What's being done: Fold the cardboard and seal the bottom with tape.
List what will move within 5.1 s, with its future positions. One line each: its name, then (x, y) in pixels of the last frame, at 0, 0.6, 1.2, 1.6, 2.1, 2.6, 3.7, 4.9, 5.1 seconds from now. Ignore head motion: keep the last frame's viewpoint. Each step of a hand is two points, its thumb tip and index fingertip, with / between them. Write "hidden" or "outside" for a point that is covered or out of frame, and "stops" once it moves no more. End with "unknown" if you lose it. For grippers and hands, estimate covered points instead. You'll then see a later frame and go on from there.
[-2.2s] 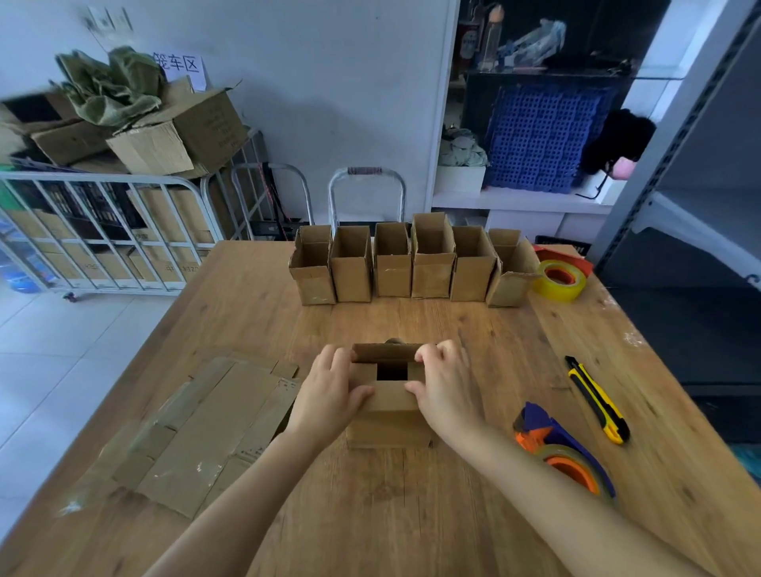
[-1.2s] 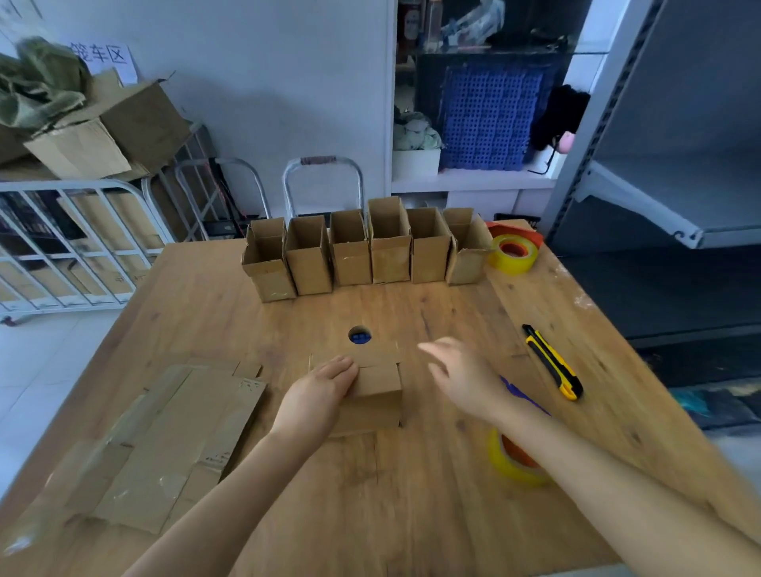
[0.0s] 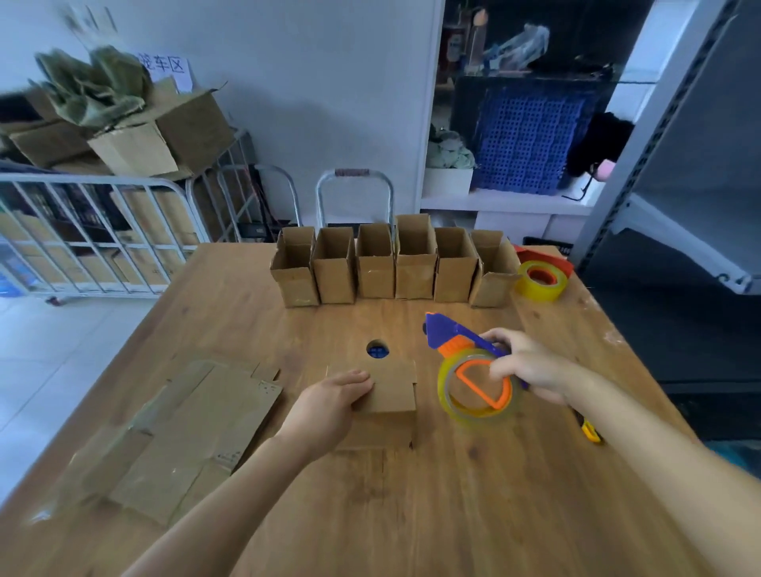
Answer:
small brown cardboard box: (376, 407) (370, 410) (367, 412) (367, 412) (367, 412) (367, 412) (367, 412) (365, 417) (367, 419)
blue and orange tape dispenser: (473, 366) (394, 347) (386, 351) (372, 361) (362, 365) (389, 357) (366, 372) stops
left hand: (347, 391)/(376, 363) (339, 390)/(369, 378) (343, 341)/(352, 358) (339, 360)/(331, 372) (329, 362)/(324, 374) (304, 363)/(318, 363) (292, 391)/(298, 400) (343, 422)/(325, 351) (358, 433)/(345, 352)
right hand: (486, 383)/(471, 352) (418, 368)/(402, 320) (410, 373)/(393, 325) (400, 377)/(380, 343) (391, 380)/(375, 345) (412, 374)/(395, 340) (387, 378)/(370, 351) stops

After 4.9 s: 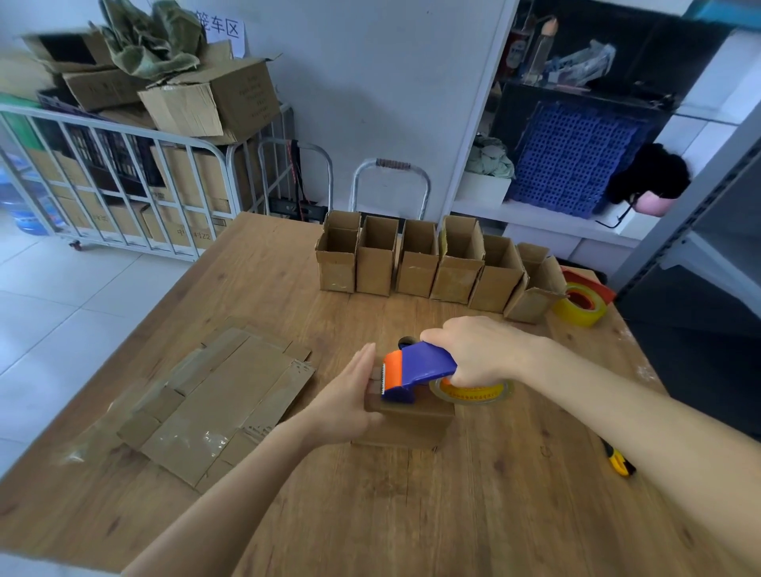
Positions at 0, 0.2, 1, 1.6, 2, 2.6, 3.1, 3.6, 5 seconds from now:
blue and orange tape dispenser: (438, 371) (436, 372) (508, 402) (517, 411) (542, 426) (511, 432) (522, 459) (548, 478) (553, 503)
left hand: (386, 415)/(373, 341) (397, 428)/(390, 345) (389, 421)/(400, 349) (443, 444)/(458, 366) (444, 453)/(458, 367) (466, 395)/(453, 363) (462, 394)/(453, 364) (458, 414)/(452, 357) (444, 392)/(452, 386)
right hand: (438, 375)/(424, 349) (437, 378)/(423, 349) (517, 430)/(494, 369) (527, 446)/(511, 377) (556, 469)/(537, 391) (524, 469)/(527, 415) (528, 481)/(538, 460) (558, 502)/(549, 461) (556, 492)/(585, 512)

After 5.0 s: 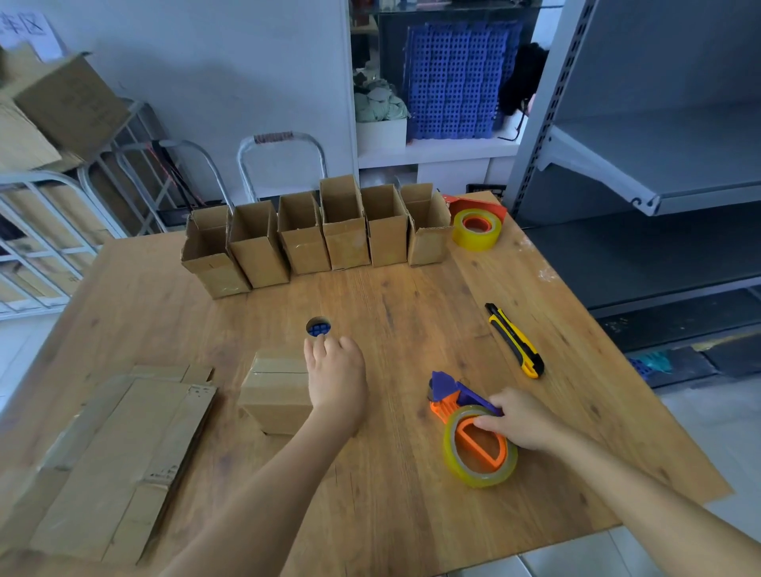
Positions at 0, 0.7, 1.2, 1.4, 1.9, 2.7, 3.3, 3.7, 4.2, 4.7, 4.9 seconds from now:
small brown cardboard box: (300, 393) (306, 396) (321, 355) (323, 386) (319, 397) (250, 367) (123, 301) (146, 252) (154, 255) stops
cardboard box with old tape marks: (113, 464) (113, 464) (113, 464) (113, 464) (113, 464) (113, 464) (113, 464) (113, 464) (113, 464) (126, 471) (131, 448)
left hand: (341, 367)/(348, 358) (294, 362)/(270, 380) (256, 405)/(271, 368) (261, 372)/(279, 381) (276, 404)/(269, 406) (144, 382)/(145, 381) (61, 386)/(67, 383) (50, 394)/(57, 388) (51, 408)/(59, 407) (56, 458)/(55, 459) (49, 428)/(50, 430)
right hand: (471, 420)/(497, 429) (332, 369)/(348, 396) (360, 346)/(365, 362) (353, 406)/(369, 384) (352, 414)/(359, 354) (274, 377)/(280, 376) (123, 296)/(134, 302) (150, 254)/(140, 266) (144, 297)/(147, 290) (193, 421)/(200, 415) (209, 403)/(209, 398)

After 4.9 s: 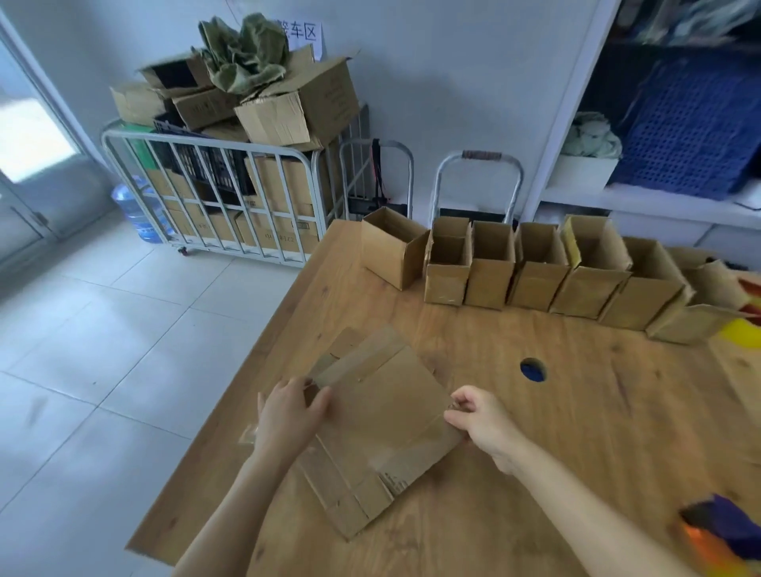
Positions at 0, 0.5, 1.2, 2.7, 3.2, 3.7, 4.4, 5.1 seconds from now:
blue and orange tape dispenser: (725, 538) (725, 538) (725, 538) (725, 538) (725, 538) (725, 538) (725, 538) outside
cardboard box with old tape marks: (375, 428) (527, 435) (593, 456) (608, 462) (613, 459) (629, 473) (608, 471) (623, 479)
left hand: (325, 383)/(316, 382) (416, 411)/(396, 383) (548, 371)/(509, 361) (574, 419)/(551, 400) (554, 415)/(563, 401) (597, 433)/(593, 442) (557, 433)/(561, 421) (562, 436)/(564, 429)
right hand: (444, 414)/(447, 410) (625, 455)/(621, 451) (675, 465)/(661, 445) (681, 420)/(669, 435) (679, 402)/(672, 397) (658, 490)/(647, 431) (643, 468)/(636, 451) outside

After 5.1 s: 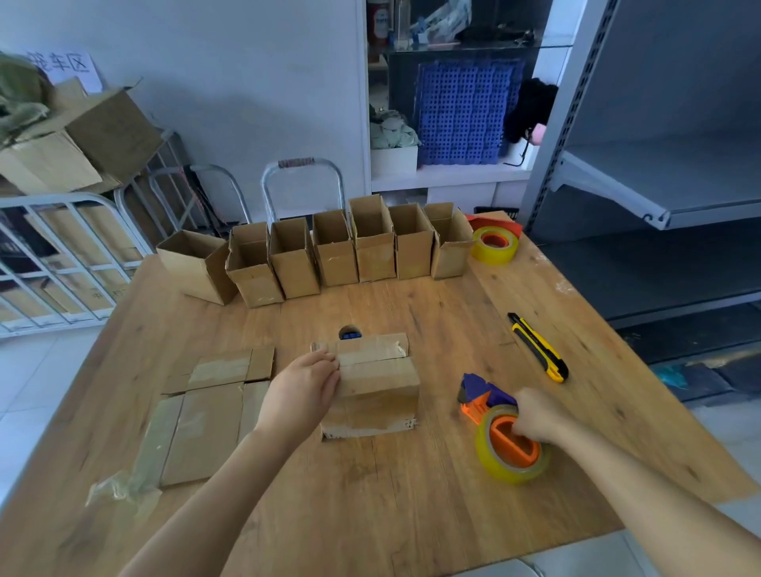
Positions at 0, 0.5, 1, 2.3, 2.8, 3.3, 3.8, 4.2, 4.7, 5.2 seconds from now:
blue and orange tape dispenser: (504, 428) (488, 370) (391, 304) (372, 321) (396, 331) (406, 342) (409, 335) (398, 348) (400, 352) (402, 355)
left hand: (334, 374)/(338, 369) (335, 366)/(341, 359) (332, 365)/(336, 367) (332, 325)/(341, 328) (272, 358)/(275, 362) (326, 367)/(282, 347) (332, 366)/(279, 337) (330, 365)/(276, 344) (314, 354)/(276, 352) (274, 367)/(280, 382)
right hand: (517, 429)/(519, 422) (501, 379)/(487, 363) (425, 324)/(410, 286) (407, 342)/(382, 297) (424, 351)/(406, 314) (434, 349)/(413, 329) (439, 329)/(419, 324) (431, 354)/(407, 334) (423, 358)/(401, 332) (425, 359)/(404, 332)

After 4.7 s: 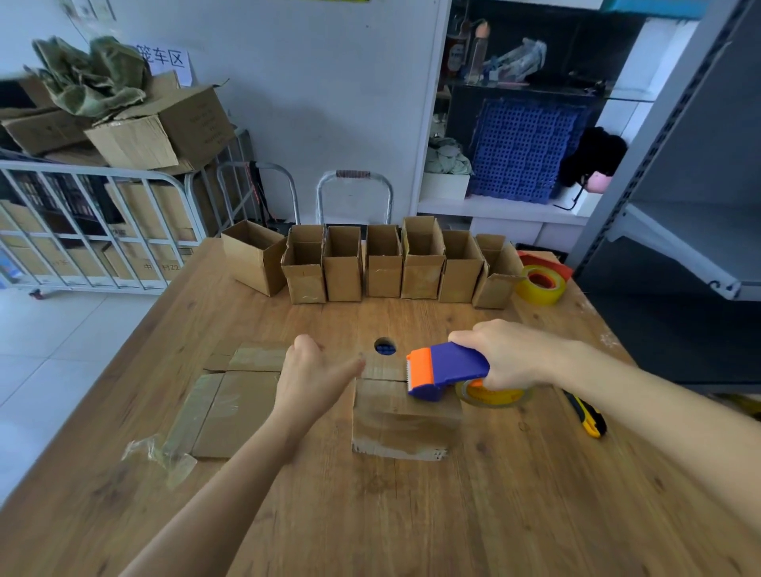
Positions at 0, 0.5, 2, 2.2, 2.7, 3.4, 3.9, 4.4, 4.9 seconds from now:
blue and orange tape dispenser: (461, 372) (461, 374) (467, 376) (487, 380) (541, 399) (503, 422) (534, 424) (541, 430) (510, 428)
left hand: (362, 359)/(325, 350) (318, 363)/(322, 380) (408, 422)/(410, 343) (407, 422)/(407, 346) (412, 425)/(411, 346) (465, 392)/(454, 347) (457, 393)/(450, 351) (463, 396)/(455, 353) (462, 389)/(458, 354)
right hand: (466, 384)/(448, 353) (467, 385)/(450, 354) (482, 398)/(460, 358) (500, 401)/(479, 363) (551, 426)/(529, 381) (506, 435)/(495, 389) (541, 463)/(523, 384) (552, 473)/(536, 404) (528, 436)/(520, 416)

